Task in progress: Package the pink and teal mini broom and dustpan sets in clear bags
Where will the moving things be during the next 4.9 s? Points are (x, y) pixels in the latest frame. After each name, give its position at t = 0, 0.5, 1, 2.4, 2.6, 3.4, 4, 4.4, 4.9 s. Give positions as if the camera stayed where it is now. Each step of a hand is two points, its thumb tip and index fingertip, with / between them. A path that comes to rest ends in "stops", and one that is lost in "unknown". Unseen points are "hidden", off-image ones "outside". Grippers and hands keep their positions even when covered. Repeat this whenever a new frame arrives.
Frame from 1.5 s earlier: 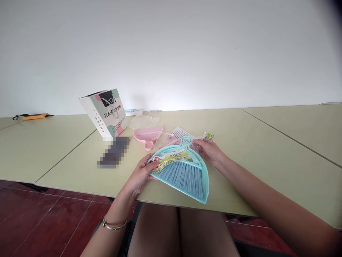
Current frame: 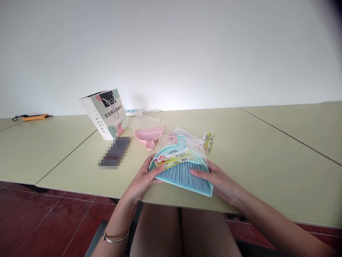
teal dustpan: (181, 166) (185, 177) (191, 182) hidden hidden (258, 149) stops
teal mini broom: (181, 166) (185, 176) (191, 181) hidden hidden (256, 150) stops
pink dustpan: (149, 135) (149, 135) (149, 135) (149, 135) (149, 135) (188, 149) (188, 149) (176, 170) (176, 171)
colorful paper label: (173, 159) (174, 172) (179, 178) hidden hidden (242, 144) stops
clear plastic bag: (181, 156) (185, 182) (195, 196) hidden hidden (261, 153) stops
left hand: (164, 166)/(161, 156) (171, 193)/(149, 174) (170, 231)/(166, 195) (162, 165)/(157, 156) (156, 149)/(149, 144) (158, 146)/(160, 132) (163, 142)/(161, 128) (169, 151)/(174, 151) (169, 153)/(175, 145)
right hand: (190, 169)/(188, 158) (211, 200)/(198, 170) (222, 205)/(223, 175) unknown

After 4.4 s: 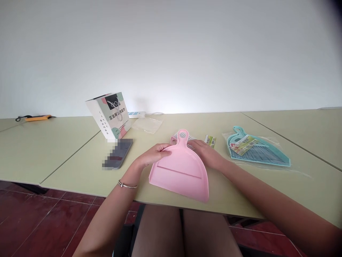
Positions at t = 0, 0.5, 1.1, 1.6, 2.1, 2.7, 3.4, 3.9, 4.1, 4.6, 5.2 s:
pink dustpan: (180, 171) (180, 172) (178, 162) (179, 159) (178, 161) (177, 161) (175, 159) (173, 155) (172, 154) (175, 153) (173, 144)
pink mini broom: (179, 138) (183, 141) (220, 113) (181, 153) (179, 156) (177, 158) (175, 156) (170, 152) (169, 151) (173, 148) (170, 141)
colorful paper label: (210, 141) (210, 141) (210, 141) (210, 141) (210, 141) (210, 141) (206, 146) (207, 137) (195, 161) (176, 153) (175, 144)
left hand: (173, 153)/(177, 153) (173, 154)/(178, 147) (171, 147)/(173, 147) (171, 141)/(172, 146) (173, 144)/(170, 150) (171, 143)/(167, 151) (170, 141)/(163, 149) (164, 138)/(161, 147) (164, 138)/(160, 147) (165, 135)/(165, 141) (170, 141)/(163, 136)
right hand: (189, 152)/(184, 147) (184, 154)/(181, 150) (230, 116)/(226, 118) (186, 140)/(188, 144) (181, 143)/(179, 147) (187, 139)/(184, 143) (211, 140)/(212, 138) (209, 131)/(213, 128) (196, 143)/(195, 136) (183, 148)/(185, 143) (192, 135)/(201, 126)

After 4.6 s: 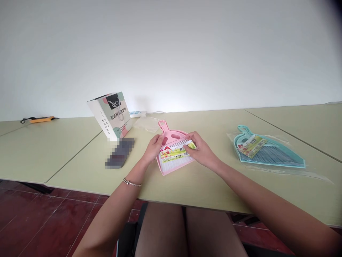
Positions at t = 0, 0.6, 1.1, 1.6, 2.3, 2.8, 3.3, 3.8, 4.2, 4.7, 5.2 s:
pink dustpan: (176, 151) (174, 142) (186, 138) (197, 133) (203, 156) (218, 216) (211, 242) (206, 231) (207, 215) (201, 211) (196, 202)
pink mini broom: (174, 146) (172, 139) (184, 135) (194, 132) (201, 154) (214, 209) (208, 235) (204, 224) (204, 209) (198, 203) (193, 197)
colorful paper label: (177, 151) (175, 142) (190, 136) (206, 131) (218, 160) outside hidden hidden hidden outside (222, 254)
clear plastic bag: (148, 124) (148, 124) (148, 124) (159, 123) (154, 141) (167, 165) (199, 194) hidden hidden (209, 218) (200, 209)
left hand: (166, 133)/(166, 140) (171, 139)/(164, 135) (164, 129)/(166, 132) (163, 134)/(161, 140) (168, 142)/(160, 137) (160, 163)/(162, 164) (182, 183)/(191, 180) (197, 204)/(214, 200) (196, 213)/(207, 211) (166, 199)/(157, 177) (175, 216)/(167, 187)
right hand: (184, 147)/(186, 141) (193, 133)/(202, 124) (191, 136)/(191, 131) (200, 132)/(201, 129) (207, 152)/(207, 147) (223, 205)/(222, 196) (218, 231)/(211, 214) (214, 222)/(207, 207) (215, 216)/(211, 201) (209, 215)/(208, 195) (203, 201)/(203, 190)

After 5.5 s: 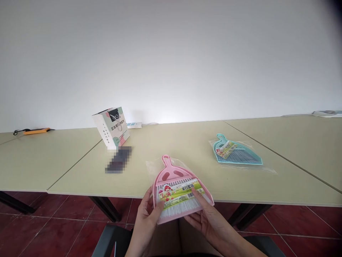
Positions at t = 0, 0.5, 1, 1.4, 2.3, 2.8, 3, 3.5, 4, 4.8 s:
pink dustpan: (180, 192) (183, 197) (179, 192) (180, 189) (170, 161) (170, 159) (170, 160) (165, 160) (167, 152) (167, 138)
pink mini broom: (178, 188) (181, 192) (177, 188) (178, 185) (169, 159) (170, 157) (170, 158) (164, 157) (166, 151) (167, 141)
colorful paper label: (180, 193) (185, 198) (181, 193) (181, 191) (172, 171) (173, 166) (172, 166) (167, 164) (173, 157) (180, 145)
clear plastic bag: (174, 180) (181, 192) (180, 197) (183, 197) (171, 164) (171, 162) (171, 162) (166, 162) (165, 153) (157, 134)
left hand: (164, 199)/(159, 185) (162, 198)/(160, 188) (169, 238)/(159, 184) (168, 220)/(166, 191) (158, 175)/(159, 173) (156, 168)/(158, 172) (158, 168)/(159, 173) (154, 162)/(155, 166) (158, 156)/(156, 153) (151, 131)/(154, 136)
right hand: (190, 188)/(185, 192) (204, 210)/(198, 205) (196, 199)/(197, 207) (209, 237)/(209, 194) (191, 173)/(193, 159) (187, 162)/(184, 163) (188, 162)/(185, 162) (180, 171)/(179, 172) (175, 158)/(174, 158) (176, 144)/(178, 142)

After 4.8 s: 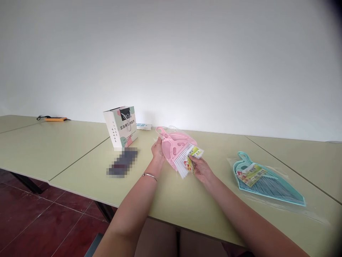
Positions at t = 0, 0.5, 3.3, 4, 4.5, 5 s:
teal dustpan: (265, 183) (265, 183) (202, 157) (207, 151) (199, 152) (192, 154)
teal mini broom: (263, 183) (263, 183) (203, 158) (207, 151) (199, 153) (193, 155)
pink dustpan: (179, 148) (197, 156) (166, 145) stops
pink mini broom: (179, 152) (195, 153) (206, 160) stops
colorful paper label: (251, 175) (251, 175) (199, 154) (209, 149) (200, 150) (195, 151)
colorful paper label: (193, 158) (209, 154) hidden hidden hidden hidden
clear plastic bag: (268, 188) (268, 188) (201, 155) (210, 154) (203, 154) (204, 156)
clear plastic bag: (169, 141) (148, 143) stops
left hand: (161, 136)/(164, 142) (131, 141)/(133, 139) (196, 150)/(197, 149) (176, 142)/(175, 145) (188, 148)/(186, 156) (182, 146)/(183, 147)
right hand: (187, 155)/(190, 154) (201, 153)/(204, 152) (193, 134)/(198, 137) (207, 132)/(211, 141) (205, 132)/(206, 141) (206, 140)/(208, 143)

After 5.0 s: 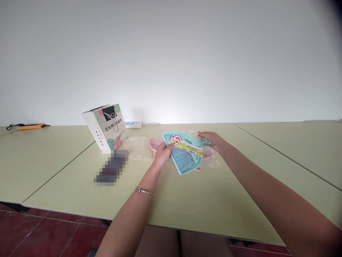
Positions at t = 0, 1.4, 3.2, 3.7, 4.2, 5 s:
teal dustpan: (185, 151) (174, 151) (161, 146) (165, 145) stops
teal mini broom: (185, 151) (176, 152) (194, 140) (196, 148) stops
colorful paper label: (187, 146) hidden (214, 143) (208, 139) (217, 141) hidden
clear plastic bag: (197, 150) (245, 153) (245, 153) (245, 153) (249, 147) (161, 133)
left hand: (174, 143)/(175, 143) (165, 138)/(164, 144) (153, 141)/(147, 138) unknown
right hand: (198, 133)/(199, 136) (196, 136)/(196, 139) (194, 142)/(199, 149) (209, 144)/(212, 141) (251, 138)/(256, 130) (211, 134)/(208, 134)

